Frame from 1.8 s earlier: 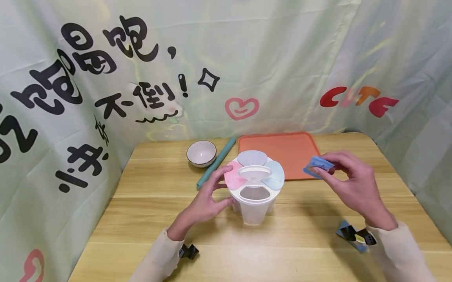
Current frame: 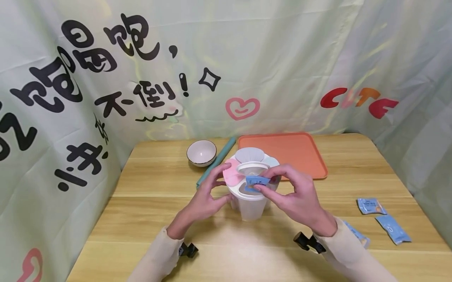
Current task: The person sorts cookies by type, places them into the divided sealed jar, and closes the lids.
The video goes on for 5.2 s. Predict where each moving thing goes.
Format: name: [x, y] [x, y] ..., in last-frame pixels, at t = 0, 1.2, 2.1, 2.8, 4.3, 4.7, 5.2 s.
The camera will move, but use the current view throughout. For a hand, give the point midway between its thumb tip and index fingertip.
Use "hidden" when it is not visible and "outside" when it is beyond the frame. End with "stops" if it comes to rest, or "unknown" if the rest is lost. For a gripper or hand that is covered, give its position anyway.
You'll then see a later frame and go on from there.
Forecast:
blue cookie packet: [371, 206] [371, 206] hidden hidden [359, 195] [354, 186] [344, 173]
right hand: [266, 184] [303, 174] [334, 180] [359, 186] [359, 196] [355, 185] [346, 173]

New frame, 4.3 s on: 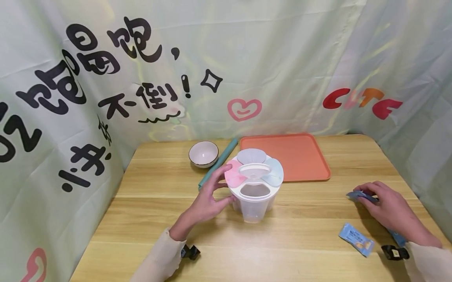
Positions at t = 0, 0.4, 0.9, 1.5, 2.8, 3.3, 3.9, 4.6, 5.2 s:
blue cookie packet: [363, 197] [358, 187] [346, 174] [322, 171] [261, 187] [252, 192] hidden hidden hidden
right hand: [363, 197] [358, 186] [349, 174] [326, 173] [266, 190] [265, 190] [285, 189] [319, 183] [338, 201]

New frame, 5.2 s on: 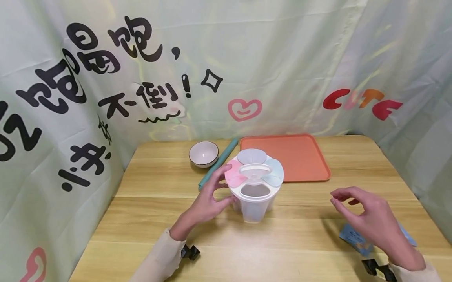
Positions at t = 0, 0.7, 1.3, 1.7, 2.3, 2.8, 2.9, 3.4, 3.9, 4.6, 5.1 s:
blue cookie packet: [355, 240] [357, 241] [356, 237] [350, 233] [333, 211] [306, 196] [300, 194] [283, 185] [262, 190] [251, 193] hidden
right hand: [338, 201] [351, 230] [352, 231] [349, 225] [335, 203] [317, 195] [313, 193] [294, 183] [274, 185] [272, 188] [290, 188]

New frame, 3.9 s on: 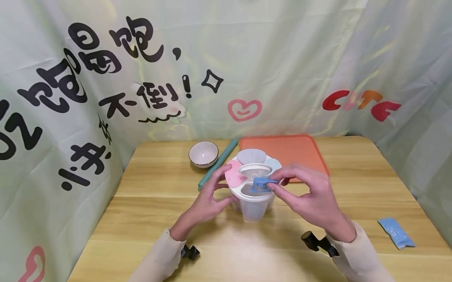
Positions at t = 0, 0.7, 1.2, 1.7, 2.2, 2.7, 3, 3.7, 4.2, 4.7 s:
blue cookie packet: [263, 185] [253, 190] hidden hidden hidden hidden hidden hidden hidden hidden
blue cookie packet: [397, 233] [397, 233] [397, 233] [397, 233] [397, 233] [397, 233] [397, 233] [398, 229] [394, 229] [378, 220]
right hand: [274, 185] [272, 188] [290, 188] [323, 183] [358, 188] [380, 195] [392, 204] [400, 224] [403, 228] [386, 215]

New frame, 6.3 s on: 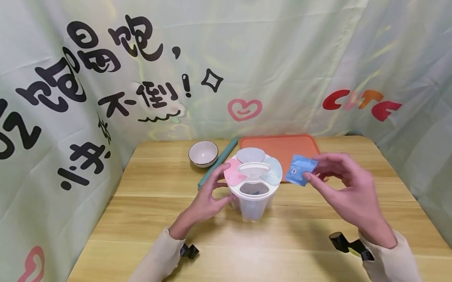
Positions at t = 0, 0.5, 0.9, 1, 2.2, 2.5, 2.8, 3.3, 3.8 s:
blue cookie packet: [301, 170] [270, 177] [259, 180] [257, 180] hidden hidden hidden hidden hidden
white flip lid of the divided jar: [254, 169] [254, 169] [254, 169] [254, 169] [254, 169] [254, 169] [255, 169] [253, 177] [252, 185]
right hand: [316, 170] [284, 176] [274, 183] [272, 184] [265, 188] [273, 182] [275, 172] [270, 179] [264, 187]

